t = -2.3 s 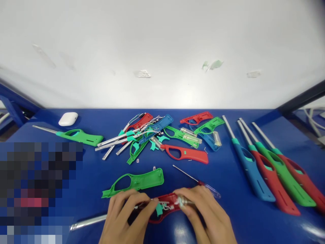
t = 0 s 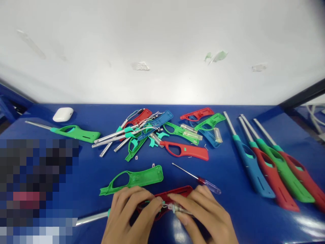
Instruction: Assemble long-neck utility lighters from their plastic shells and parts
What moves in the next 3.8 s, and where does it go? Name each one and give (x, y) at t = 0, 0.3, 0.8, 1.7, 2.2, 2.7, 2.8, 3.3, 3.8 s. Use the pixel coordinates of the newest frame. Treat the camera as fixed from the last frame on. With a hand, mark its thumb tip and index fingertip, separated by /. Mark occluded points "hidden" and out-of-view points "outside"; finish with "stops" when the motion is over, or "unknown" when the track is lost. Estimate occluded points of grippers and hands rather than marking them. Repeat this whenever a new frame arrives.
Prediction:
clear fuel cartridge: (182, 209) (181, 211) (182, 214) (182, 215) (182, 216) (179, 217) stops
left hand: (147, 203)/(160, 202) (149, 206)/(161, 205) (148, 210)/(162, 208) (147, 211)/(163, 209) (148, 212)/(163, 211) (147, 215)/(162, 215) (147, 214)/(163, 214) (148, 214)/(163, 213) (148, 210)/(162, 210)
right hand: (178, 209)/(170, 198) (177, 210)/(169, 204) (177, 211)/(171, 212) (177, 211)/(172, 217) (176, 210)/(173, 215) (172, 216)/(170, 218) (173, 217)/(170, 217) (173, 217)/(170, 215) (174, 212)/(173, 216)

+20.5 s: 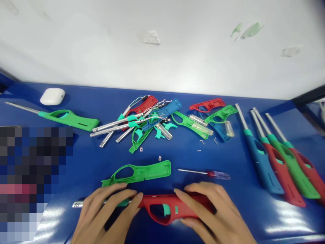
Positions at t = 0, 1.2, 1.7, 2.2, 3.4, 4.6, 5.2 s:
red lighter body with metal neck: (157, 205) (157, 202) (157, 202) (156, 206) (157, 206) (156, 197) (157, 175)
red shell cover with green switch: (178, 207) hidden hidden (179, 208) (176, 204) (175, 200) (178, 205)

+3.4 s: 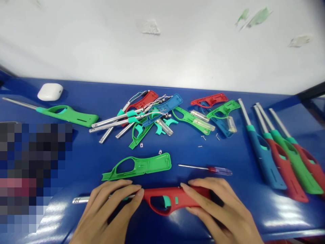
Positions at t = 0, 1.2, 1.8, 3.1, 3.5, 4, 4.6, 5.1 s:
red lighter body with metal neck: (157, 201) (157, 192) (157, 171) (164, 163) (162, 167) (162, 165) (163, 164) (162, 170)
red shell cover with green switch: (177, 199) (176, 195) (179, 200) (197, 177) (193, 183) (198, 182) (214, 177) (171, 199)
left hand: (122, 212)/(144, 197) (138, 212)/(168, 203) (148, 212)/(171, 210) (176, 220)/(178, 209) (180, 217)/(179, 205) (162, 208)/(179, 201) (148, 196)/(163, 192) (151, 199)/(162, 194)
right hand: (195, 203)/(182, 187) (194, 202)/(184, 185) (195, 203)/(184, 187) (195, 194)/(196, 179) (194, 193)/(193, 187) (195, 193)/(197, 181) (222, 189)/(212, 187) (179, 202)/(178, 198)

